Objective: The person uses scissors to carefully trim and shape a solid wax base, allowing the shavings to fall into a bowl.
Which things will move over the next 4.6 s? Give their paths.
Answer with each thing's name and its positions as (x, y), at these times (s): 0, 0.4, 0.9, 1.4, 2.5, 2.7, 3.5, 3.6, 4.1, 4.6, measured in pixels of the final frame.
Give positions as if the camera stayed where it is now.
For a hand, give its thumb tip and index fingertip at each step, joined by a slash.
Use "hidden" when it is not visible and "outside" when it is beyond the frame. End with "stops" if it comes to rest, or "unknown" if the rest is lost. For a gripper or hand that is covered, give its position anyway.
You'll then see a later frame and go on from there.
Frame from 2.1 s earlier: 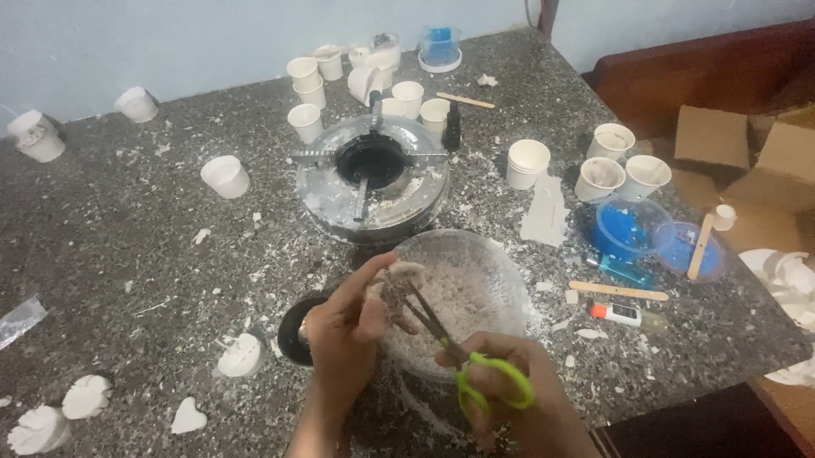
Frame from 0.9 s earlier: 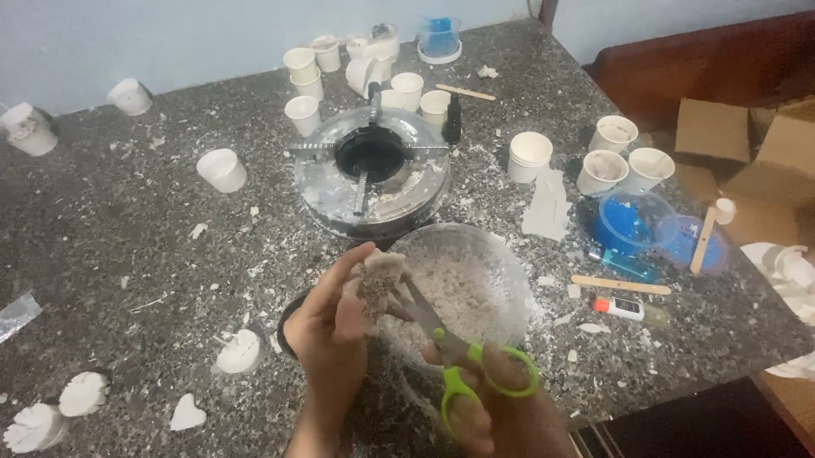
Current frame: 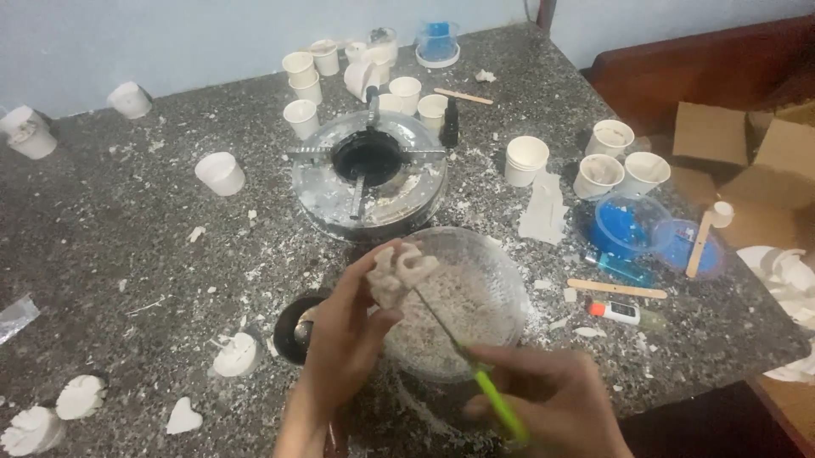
green-handled scissors: (474, 364) (489, 356) (492, 360) (469, 370) (469, 360) (475, 361) (466, 366) (469, 365) (506, 346) (485, 365)
white carved wax piece: (400, 274) (400, 276) (409, 276) (397, 280) (410, 280) (399, 268) (404, 278) (400, 273) (398, 277) (418, 287)
left hand: (403, 310)/(395, 253) (402, 303)/(396, 248) (406, 301)/(411, 259) (396, 300)/(393, 253) (407, 300)/(408, 263) (390, 293)/(393, 248) (405, 299)/(409, 259) (397, 298)/(403, 256) (395, 287)/(397, 250) (397, 281)/(416, 258)
right hand: (468, 394)/(457, 359) (523, 379)/(487, 354) (499, 387)/(477, 365) (475, 408)/(454, 368) (470, 390)/(451, 361) (485, 397)/(468, 369) (462, 399)/(451, 366) (466, 402)/(456, 367) (495, 379)/(492, 345) (481, 404)/(482, 364)

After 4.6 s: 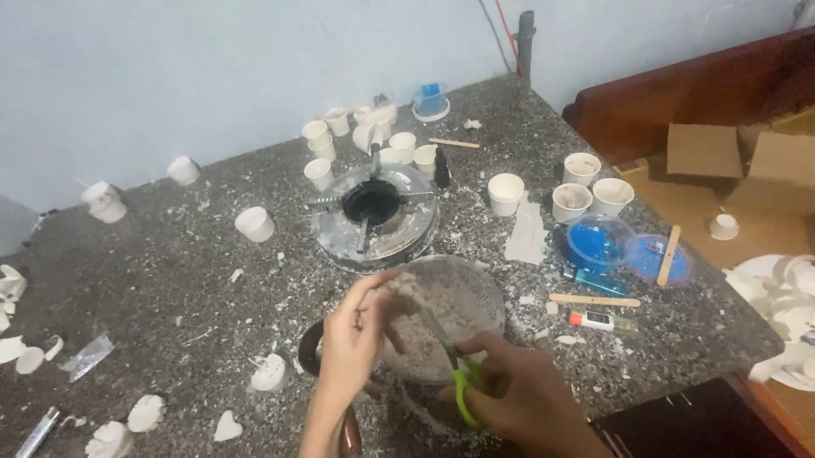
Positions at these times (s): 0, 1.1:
green-handled scissors: (456, 361) (497, 308)
white carved wax piece: (397, 298) (448, 318)
left hand: (379, 293)/(397, 276) (462, 354)/(435, 287)
right hand: (453, 393)/(453, 360) (479, 317)/(471, 298)

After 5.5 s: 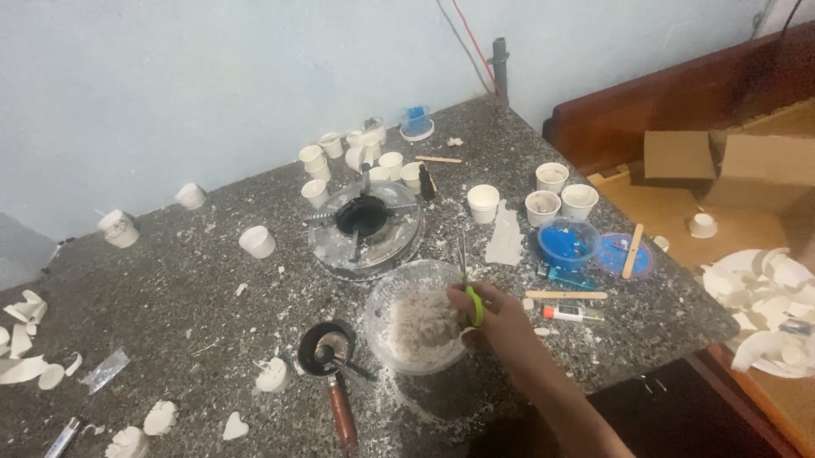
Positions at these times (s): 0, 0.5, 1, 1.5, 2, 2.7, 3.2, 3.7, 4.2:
green-handled scissors: (467, 289) (465, 287) (464, 285) (470, 271) (474, 289) (466, 327) (455, 330) (442, 331) (438, 336)
white carved wax piece: (436, 321) (434, 320) (433, 319) (433, 304) (431, 286) (379, 265) (378, 272) (364, 270) (370, 272)
right hand: (454, 294)/(446, 292) (450, 293)/(442, 293) (449, 290)/(443, 292) (446, 284)/(442, 279) (442, 308)/(451, 277) (448, 351)/(454, 295) (452, 357)/(454, 324) (453, 364)/(445, 316) (447, 366)/(440, 325)

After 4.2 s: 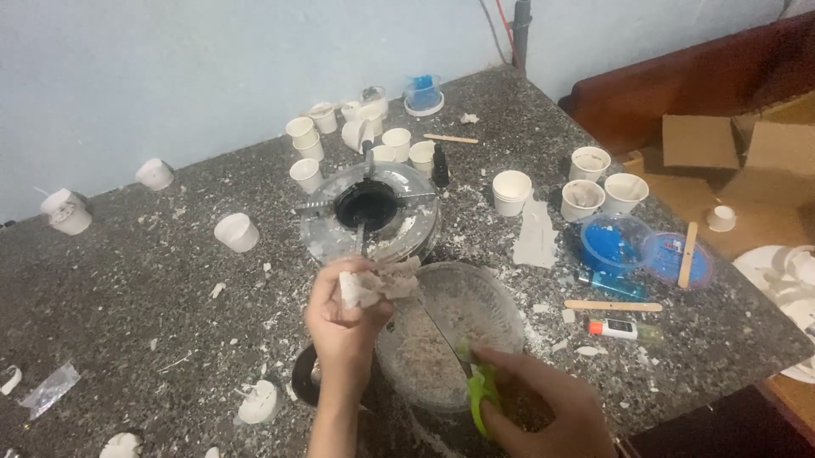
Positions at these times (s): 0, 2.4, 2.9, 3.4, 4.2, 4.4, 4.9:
green-handled scissors: (469, 366) (491, 313) (491, 314) (497, 310) (509, 324) (479, 334) (495, 337)
white carved wax piece: (379, 282) (442, 331) (443, 331) (446, 329) (393, 286) (385, 289) (396, 290)
right hand: (480, 405)/(472, 354) (467, 343)/(459, 326) (467, 333)/(457, 325) (473, 327)/(467, 325) (488, 355)/(490, 290) (479, 373)/(479, 304) (504, 358)/(498, 318)

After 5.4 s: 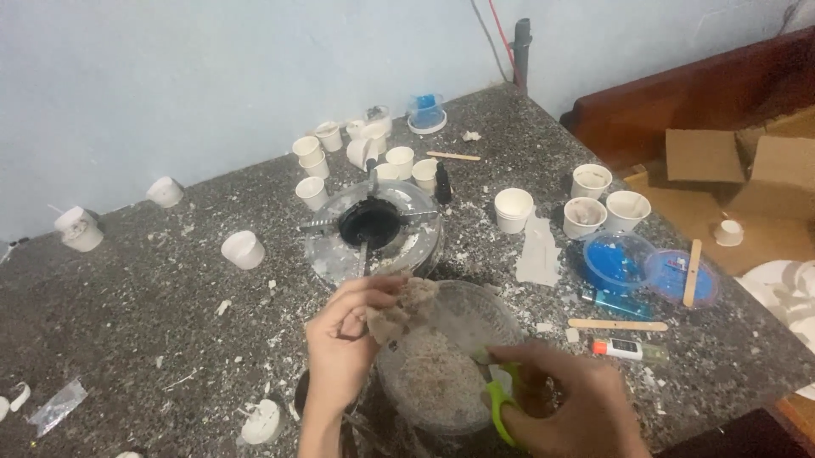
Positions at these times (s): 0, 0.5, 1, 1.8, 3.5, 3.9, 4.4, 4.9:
green-handled scissors: (486, 365) (482, 381) (476, 379) (479, 363) (524, 358) (510, 363) (504, 369) (516, 378)
white carved wax piece: (400, 310) (385, 316) (393, 308) (422, 318) (485, 359) (469, 365) (457, 355) (420, 299)
left hand: (378, 304)/(397, 306) (388, 322)/(391, 307) (394, 314)/(394, 294) (425, 332)/(426, 285) unknown
right hand: (499, 394)/(492, 355) (481, 421)/(465, 376) (484, 389)/(465, 386) (469, 406)/(462, 365) (501, 364)/(501, 342) (484, 390)/(485, 347) (471, 389)/(467, 348) (516, 382)/(498, 358)

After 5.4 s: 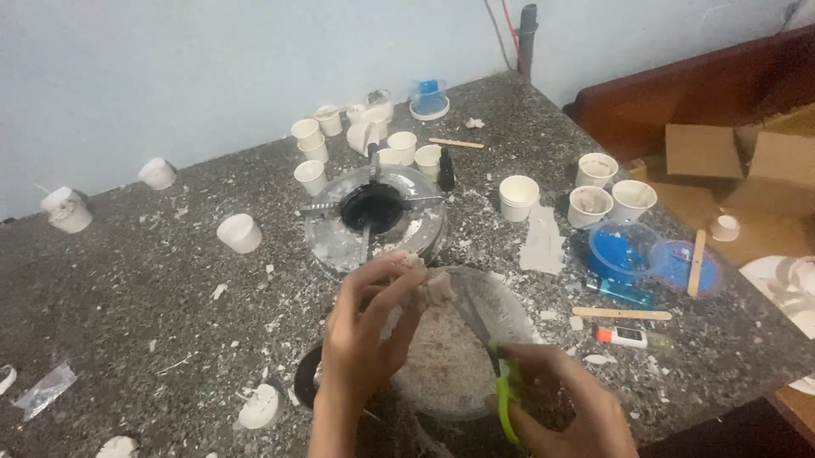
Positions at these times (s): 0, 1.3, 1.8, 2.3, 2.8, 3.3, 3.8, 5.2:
green-handled scissors: (499, 363) (472, 268) (472, 268) (470, 281) (481, 263) (467, 277) (474, 265) (478, 246)
white carved wax piece: (418, 279) (377, 274) (392, 281) (393, 285) (387, 283) (392, 287) (383, 282) (383, 272)
left hand: (418, 297)/(419, 274) (396, 290)/(375, 258) (411, 297)/(393, 263) (414, 308)/(388, 264) (409, 305)/(381, 265) (405, 307)/(391, 270) (403, 299)/(377, 263) (386, 284)/(362, 241)
right hand: (495, 402)/(494, 351) (485, 295)/(464, 250) (484, 280)/(461, 256) (481, 302)/(453, 258) (492, 273)/(475, 249) (480, 299)/(457, 251) (487, 286)/(466, 252) (490, 271)/(468, 236)

